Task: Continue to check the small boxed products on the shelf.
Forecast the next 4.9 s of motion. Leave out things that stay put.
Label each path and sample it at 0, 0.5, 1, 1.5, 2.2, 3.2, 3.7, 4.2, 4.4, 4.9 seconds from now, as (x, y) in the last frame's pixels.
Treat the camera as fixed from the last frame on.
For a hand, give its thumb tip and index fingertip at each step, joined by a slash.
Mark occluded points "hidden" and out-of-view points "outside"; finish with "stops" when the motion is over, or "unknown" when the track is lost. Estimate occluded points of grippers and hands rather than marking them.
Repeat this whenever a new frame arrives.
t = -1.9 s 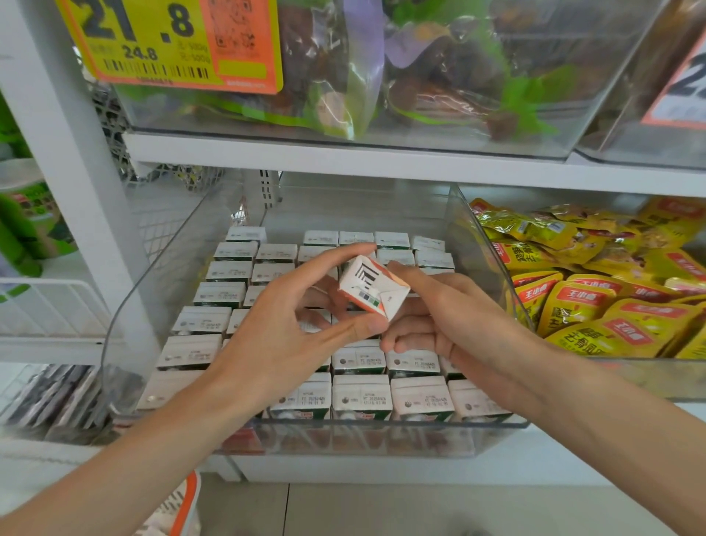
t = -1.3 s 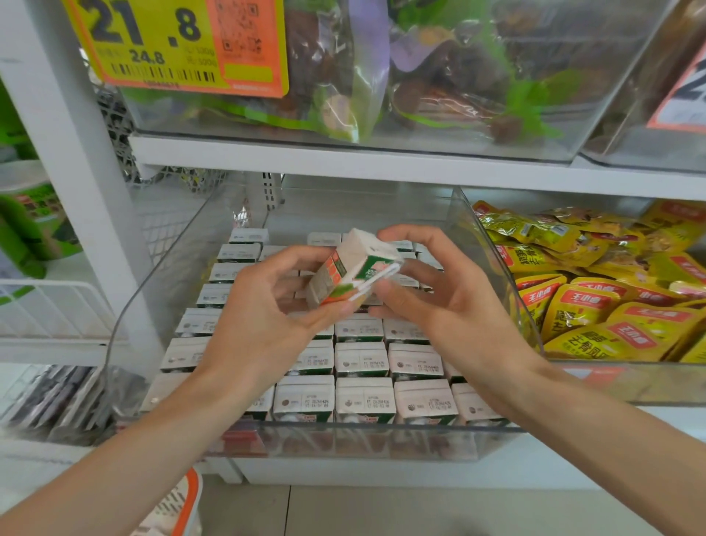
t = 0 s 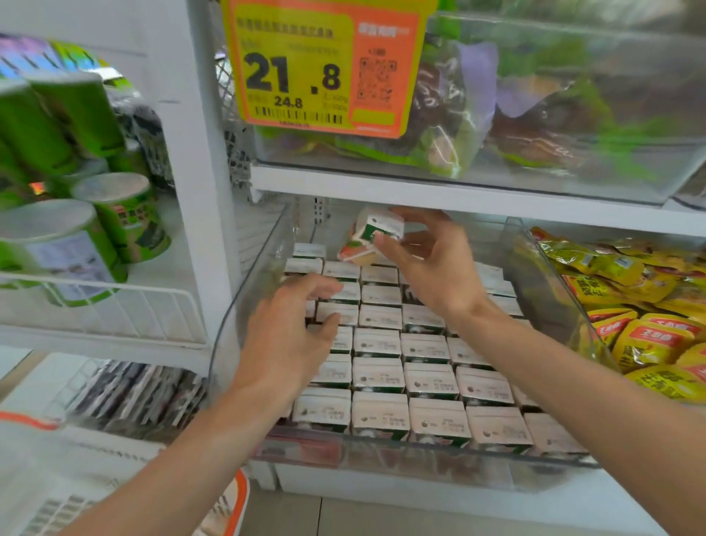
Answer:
small juice carton with orange fruit print: (372, 235) (345, 249) stops
small juice carton with orange fruit print: (380, 257) (380, 257) (380, 257) (380, 257) (382, 254) (423, 305) (434, 305) (431, 313) (425, 311) (426, 308)
left hand: (337, 312)/(344, 283) (329, 309)/(343, 286) (331, 309)/(345, 287) (329, 310)/(344, 291) (329, 308)/(343, 289) (406, 301)/(424, 294) (403, 307)/(424, 298) (429, 320)/(423, 284) (429, 321)/(409, 288) (414, 321)/(410, 283)
right hand: (377, 233)/(388, 209) (345, 258)/(346, 237) (388, 261)/(388, 246) (386, 261)/(390, 248) (380, 259)/(376, 245) (445, 322)/(447, 288) (457, 321)/(448, 309) (437, 334)/(427, 296) (439, 331)/(433, 303) (442, 325)/(435, 308)

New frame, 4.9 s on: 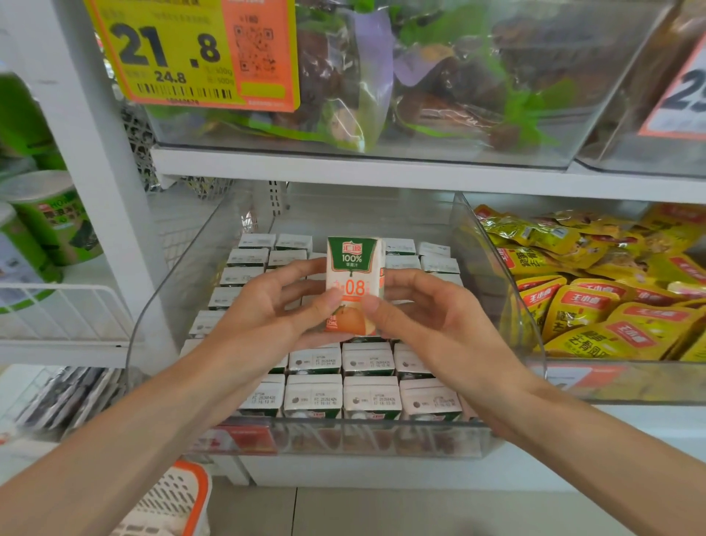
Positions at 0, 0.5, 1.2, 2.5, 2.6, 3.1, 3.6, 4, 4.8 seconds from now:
small juice carton with orange fruit print: (355, 286) (364, 282) (357, 288) (384, 289) (386, 290) (364, 292) (368, 286) (354, 280) (384, 278)
left hand: (340, 300)/(343, 264) (336, 287)/(349, 264) (344, 278)/(348, 266) (354, 280)/(364, 240) (353, 281)/(362, 241) (343, 277)/(327, 226) (357, 319)/(358, 273) (344, 311)/(337, 266) (359, 295)/(359, 276)
right hand: (369, 302)/(366, 287) (380, 297)/(385, 279) (368, 308)/(373, 268) (388, 260)/(362, 275) (390, 259)/(360, 281) (378, 273)/(369, 280) (377, 316)/(375, 271) (385, 292)/(362, 255) (346, 320)/(364, 259)

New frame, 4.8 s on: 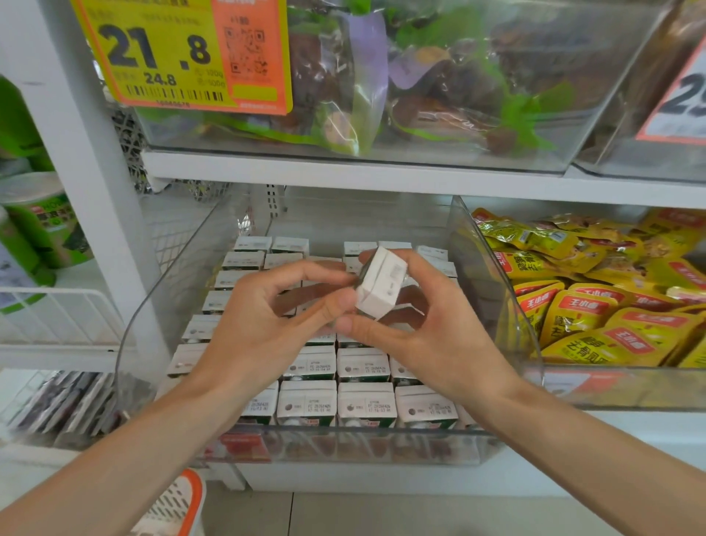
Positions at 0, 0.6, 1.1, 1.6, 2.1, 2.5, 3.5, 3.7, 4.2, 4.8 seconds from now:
small juice carton with orange fruit print: (379, 283) (351, 288) (347, 275) (335, 288) (321, 230) (315, 230) (317, 247) stops
small juice carton with orange fruit print: (359, 248) (359, 248) (359, 248) (359, 248) hidden hidden (360, 249) (360, 245) (363, 228) (344, 285)
left hand: (353, 301)/(354, 281) (361, 318)/(347, 261) (347, 323)/(335, 262) (344, 317)/(348, 269) (309, 309)/(303, 267) (307, 310)/(312, 302) (308, 312)/(316, 303) (308, 312)/(315, 304) (310, 308)/(309, 267) (343, 312)/(339, 268)
right hand: (340, 325)/(360, 264) (377, 280)/(365, 283) (359, 292)/(373, 237) (337, 319)/(342, 249) (322, 243)/(335, 212) (317, 240)/(327, 213) (363, 255)/(360, 239) (358, 253)/(362, 236) (376, 228)/(375, 208) (367, 316)/(371, 291)

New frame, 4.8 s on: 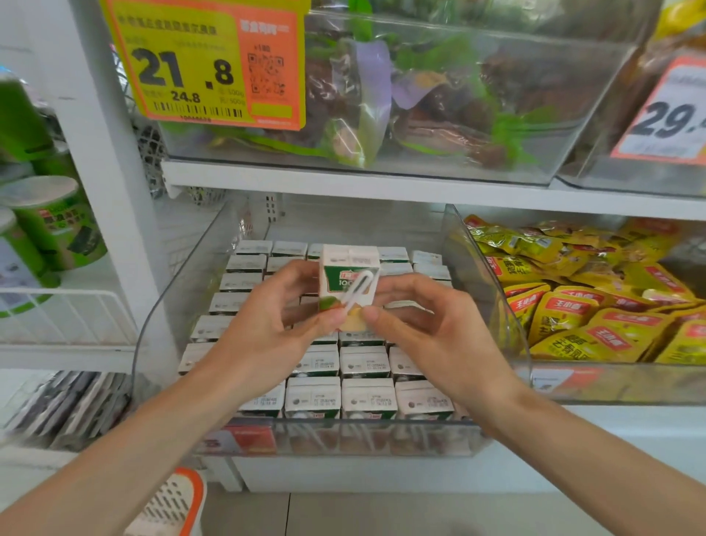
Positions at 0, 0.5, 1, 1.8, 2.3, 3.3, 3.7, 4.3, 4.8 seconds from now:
left hand: (348, 312)/(342, 271) (345, 312)/(350, 270) (345, 300)/(362, 279) (341, 305)/(337, 281) (334, 290)/(346, 271) (334, 297)/(347, 276) (353, 290)/(370, 284) (349, 287)/(350, 268) (351, 303)/(348, 268)
right hand: (369, 316)/(372, 293) (369, 316)/(374, 293) (370, 301)/(367, 287) (378, 301)/(372, 295) (372, 304)/(370, 285) (377, 302)/(381, 289) (379, 290)/(366, 296) (374, 298)/(368, 287) (369, 314)/(367, 291)

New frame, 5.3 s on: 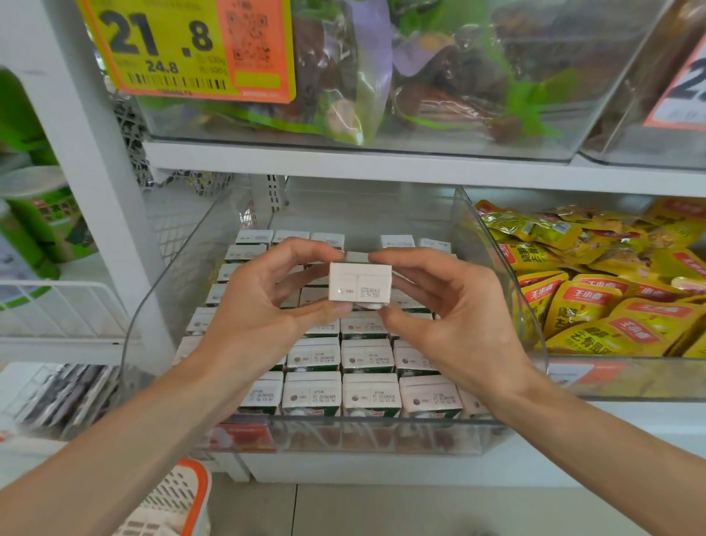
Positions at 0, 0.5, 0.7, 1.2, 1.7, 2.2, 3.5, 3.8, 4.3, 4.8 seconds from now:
small juice carton with orange fruit print: (360, 284) (370, 283) (389, 272) (367, 274) (362, 213) (358, 238) stops
small juice carton with red apple print: (397, 241) (397, 241) (397, 241) hidden hidden hidden (397, 236) (405, 226) (367, 290) (364, 292)
left hand: (351, 317)/(343, 266) (328, 256)/(359, 234) (354, 272)/(368, 234) (359, 306)/(354, 247) (309, 296)/(314, 258) (309, 295)/(321, 264) (310, 295)/(324, 269) (313, 295)/(328, 267) (365, 311)/(376, 263) (340, 277)/(359, 267)
right hand: (381, 312)/(374, 262) (388, 268)/(370, 266) (401, 266)/(376, 280) (364, 286)/(372, 240) (359, 216)/(360, 200) (356, 240)/(360, 222) (400, 234)/(399, 221) (417, 234)/(408, 207) (383, 299)/(376, 258) (390, 282)/(402, 262)

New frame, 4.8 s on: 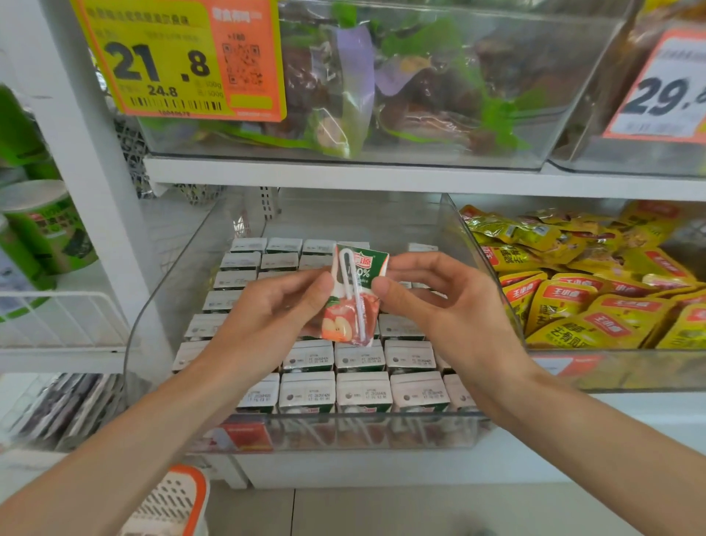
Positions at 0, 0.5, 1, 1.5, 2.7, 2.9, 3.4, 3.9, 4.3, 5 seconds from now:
left hand: (332, 281)/(350, 271) (329, 283)/(345, 269) (347, 292)/(362, 272) (334, 281)/(350, 282) (338, 294)/(336, 268) (346, 299)/(343, 276) (338, 297)/(337, 270) (340, 295)/(336, 262) (359, 338)/(341, 288) (366, 333)/(346, 283)
right hand: (379, 285)/(389, 265) (381, 293)/(379, 277) (367, 289)/(366, 275) (377, 286)/(368, 281) (358, 309)/(367, 286) (347, 327)/(365, 288) (353, 316)/(369, 281) (367, 313)/(363, 285) (365, 329)/(362, 286) (371, 326)/(370, 283)

